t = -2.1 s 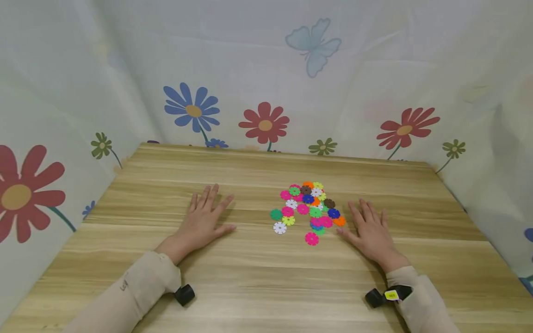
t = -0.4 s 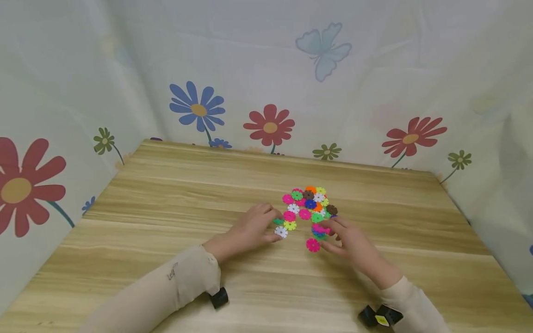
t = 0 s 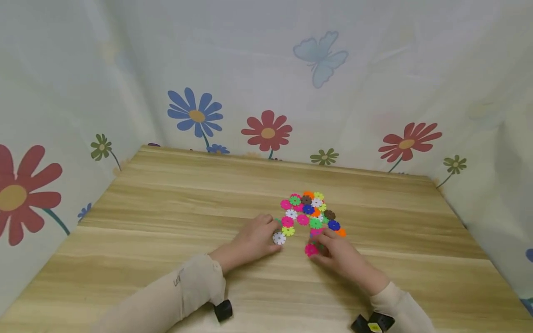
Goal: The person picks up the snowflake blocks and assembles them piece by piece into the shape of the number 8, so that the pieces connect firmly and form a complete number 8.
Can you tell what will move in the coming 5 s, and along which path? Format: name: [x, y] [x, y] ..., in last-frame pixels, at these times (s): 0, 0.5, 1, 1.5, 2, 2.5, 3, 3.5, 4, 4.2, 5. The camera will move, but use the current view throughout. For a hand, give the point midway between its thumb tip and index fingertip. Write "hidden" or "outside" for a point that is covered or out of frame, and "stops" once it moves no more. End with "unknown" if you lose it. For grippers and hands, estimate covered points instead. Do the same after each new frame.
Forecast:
pink snowflake block: [311, 250] [312, 252] [311, 248] [301, 238] [296, 240] [296, 241] [293, 242] [293, 241] [292, 239] [290, 241] [282, 238]
right hand: [303, 247] [304, 249] [304, 247] [295, 237] [290, 239] [288, 240] [285, 243] [287, 241] [287, 240] [286, 240] [307, 228]

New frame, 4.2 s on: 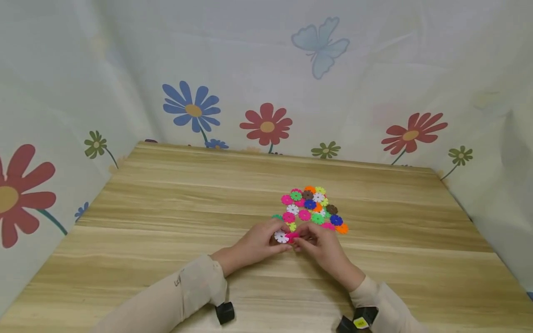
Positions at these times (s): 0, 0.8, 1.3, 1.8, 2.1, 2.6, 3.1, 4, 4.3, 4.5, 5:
pink snowflake block: [291, 237] [283, 234] [283, 233] [282, 233] [283, 232] [281, 229] [283, 231] [285, 231] [282, 232] [280, 233] [275, 237]
light green snowflake block: [318, 218] [318, 218] [318, 218] [318, 220] [319, 219] [301, 230] [295, 235] [294, 231] [291, 231] [289, 231] [285, 232]
left hand: [285, 239] [277, 234] [281, 235] [280, 235] [279, 233] [279, 230] [281, 231] [285, 227] [286, 228] [286, 228] [281, 232]
right hand: [288, 236] [309, 224] [315, 218] [313, 219] [314, 218] [296, 226] [290, 230] [290, 226] [286, 224] [286, 224] [288, 220]

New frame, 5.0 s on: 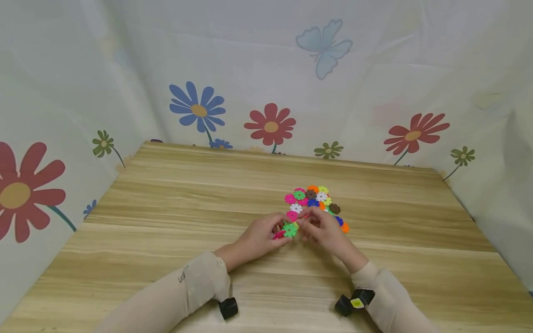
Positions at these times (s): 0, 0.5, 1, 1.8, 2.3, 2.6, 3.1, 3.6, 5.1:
white snowflake block: [324, 213] [324, 213] [324, 213] [322, 213] [319, 215] [307, 222] [300, 227] [299, 229] hidden
right hand: [292, 219] [310, 212] [315, 216] [318, 214] [314, 215] [303, 224] [295, 229] [293, 230] [295, 222]

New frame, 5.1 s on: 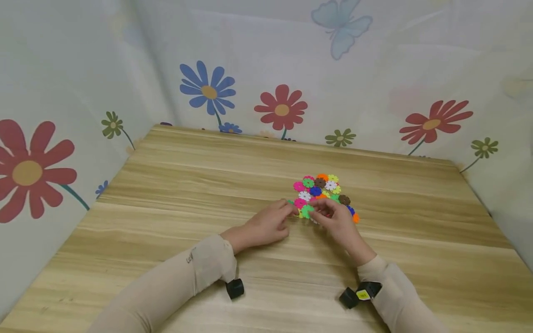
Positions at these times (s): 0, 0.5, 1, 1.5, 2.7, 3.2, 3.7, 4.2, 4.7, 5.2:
light green snowflake block: [307, 212] [307, 210] [300, 214] [295, 218] [293, 213] [290, 212] [286, 210] [282, 207] [280, 206] [278, 205]
white snowflake block: hidden hidden hidden hidden hidden hidden [296, 211] [292, 206] [290, 204] [286, 202]
left hand: [286, 219] [278, 216] [279, 218] [280, 219] [281, 214] [290, 211] [285, 209] [286, 206] [283, 207] [282, 203]
right hand: [303, 208] [303, 207] [297, 211] [290, 217] [289, 215] [290, 209] [298, 201] [303, 202] [293, 200] [296, 199]

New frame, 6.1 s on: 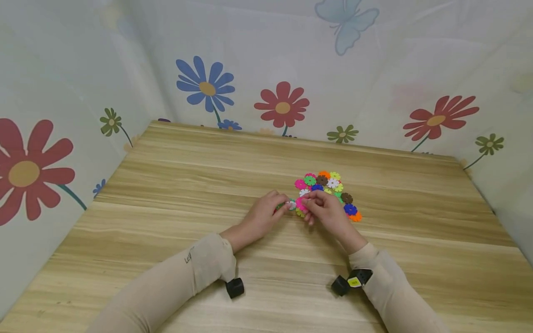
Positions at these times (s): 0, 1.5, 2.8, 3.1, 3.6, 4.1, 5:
white snowflake block: hidden [272, 234] [262, 238] [262, 238] [262, 238] [261, 240] [280, 249]
light green snowflake block: hidden [279, 207] hidden hidden hidden hidden [274, 229]
white snowflake block: [291, 204] hidden [279, 210] [278, 209] [279, 210] [280, 212] [278, 219]
pink snowflake block: [302, 204] [298, 206] [289, 208] [287, 207] stops
right hand: [297, 200] [291, 199] [298, 209] [298, 210] [295, 210] [292, 210] [291, 207]

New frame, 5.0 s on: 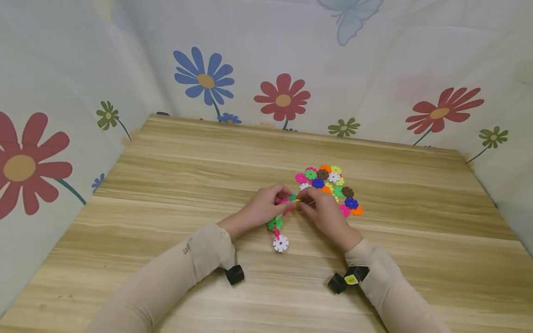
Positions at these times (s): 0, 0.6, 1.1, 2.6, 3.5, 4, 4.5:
orange snowflake block: [326, 190] [326, 190] [326, 190] [325, 191] [313, 196] [301, 199] [299, 201]
right hand: [291, 201] [290, 202] [290, 203] [320, 193] [308, 191] [297, 196] [295, 197]

